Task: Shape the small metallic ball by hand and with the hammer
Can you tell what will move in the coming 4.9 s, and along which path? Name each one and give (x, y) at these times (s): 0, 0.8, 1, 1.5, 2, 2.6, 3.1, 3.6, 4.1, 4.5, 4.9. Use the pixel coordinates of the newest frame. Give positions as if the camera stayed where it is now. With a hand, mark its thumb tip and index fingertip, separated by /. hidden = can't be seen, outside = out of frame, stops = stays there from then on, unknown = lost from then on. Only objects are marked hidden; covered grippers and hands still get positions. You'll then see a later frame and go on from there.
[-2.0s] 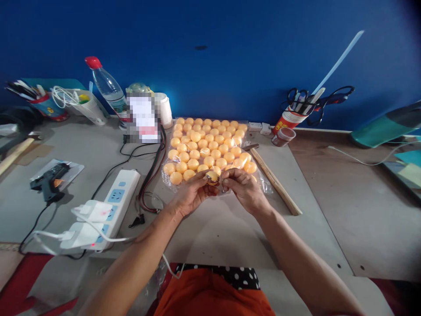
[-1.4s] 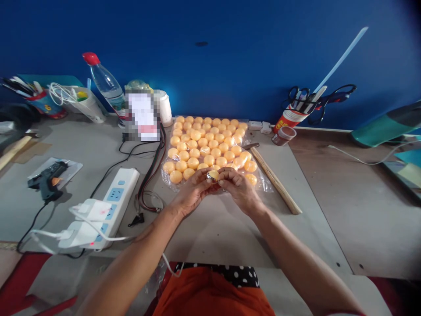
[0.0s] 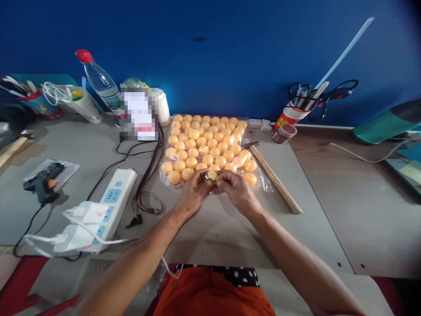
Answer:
left hand: (216, 180)/(211, 172) (217, 180)/(213, 172) (215, 178)/(213, 170) (215, 179)/(212, 170) (207, 172)/(209, 170) (210, 174)/(211, 170) (212, 177)/(213, 172) (216, 181)/(213, 173) (216, 183)/(213, 175) stops
right hand: (216, 182)/(217, 184) (215, 180)/(222, 182) (220, 175)/(223, 177) (222, 172)/(221, 174) (227, 183)/(222, 186) (228, 183)/(225, 186) (225, 174)/(229, 176) (220, 182)/(221, 181) (219, 184)/(219, 185) stops

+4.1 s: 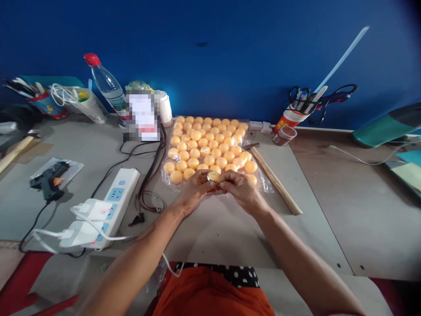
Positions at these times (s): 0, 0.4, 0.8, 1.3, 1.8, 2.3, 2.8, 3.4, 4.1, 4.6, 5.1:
right hand: (220, 184)/(220, 185) (219, 185)/(220, 185) (220, 185)/(221, 187) (219, 184)/(220, 186) (218, 184)/(219, 185) (217, 184)/(219, 184) (220, 179)/(226, 178) (220, 179)/(220, 173) (221, 182)/(219, 174) (231, 175)/(229, 173) (231, 186)/(227, 189)

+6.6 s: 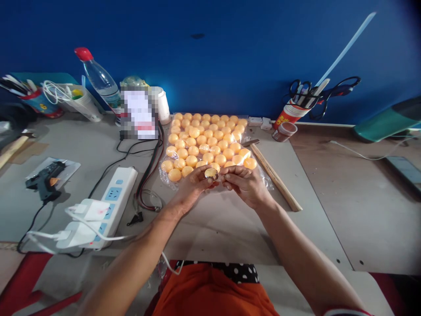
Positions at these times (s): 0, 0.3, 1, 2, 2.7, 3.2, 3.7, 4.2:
right hand: (224, 176)/(222, 174) (220, 180)/(221, 179) (219, 182)/(220, 183) (218, 181)/(219, 183) (224, 172)/(225, 168) (217, 180)/(215, 170) (213, 184)/(218, 170) (214, 185)/(211, 167)

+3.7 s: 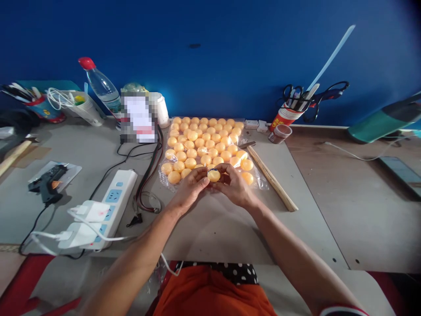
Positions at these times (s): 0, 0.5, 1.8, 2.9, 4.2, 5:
small yellow ball with shiny metallic trim: (213, 176) (211, 177) (210, 179) (210, 182) (213, 186) (205, 178)
left hand: (211, 178)/(209, 171) (212, 180)/(217, 170) (214, 184)/(213, 169) (216, 188)/(213, 177) (217, 192)/(215, 179) (207, 182)/(205, 170)
right hand: (210, 185)/(215, 172) (211, 186)/(209, 169) (214, 182)/(210, 175) (219, 173)/(217, 170) (221, 183)/(213, 182) (220, 174)/(215, 171)

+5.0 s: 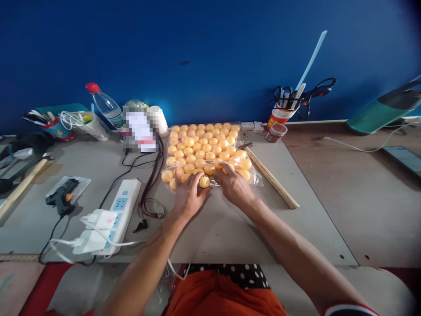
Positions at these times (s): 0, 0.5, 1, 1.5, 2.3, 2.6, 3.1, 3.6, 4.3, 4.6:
right hand: (220, 177)/(215, 174) (219, 178)/(217, 179) (222, 180)/(218, 179) (222, 178)/(219, 179) (226, 179)/(224, 180) (226, 177)/(227, 177) (220, 175)/(219, 176) (215, 183)/(215, 182) (213, 185)/(212, 185) (213, 185)/(212, 184)

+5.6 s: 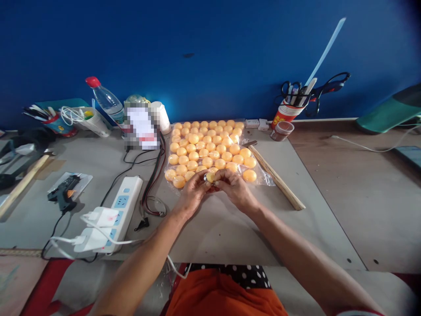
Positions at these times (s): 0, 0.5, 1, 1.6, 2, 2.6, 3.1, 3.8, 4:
right hand: (215, 184)/(216, 181) (216, 183)/(217, 182) (214, 182)/(217, 181) (225, 171)/(225, 170) (224, 177)/(219, 178) (225, 176)/(222, 180) (226, 176)/(223, 178) (224, 178)/(220, 178) (226, 176)/(219, 176)

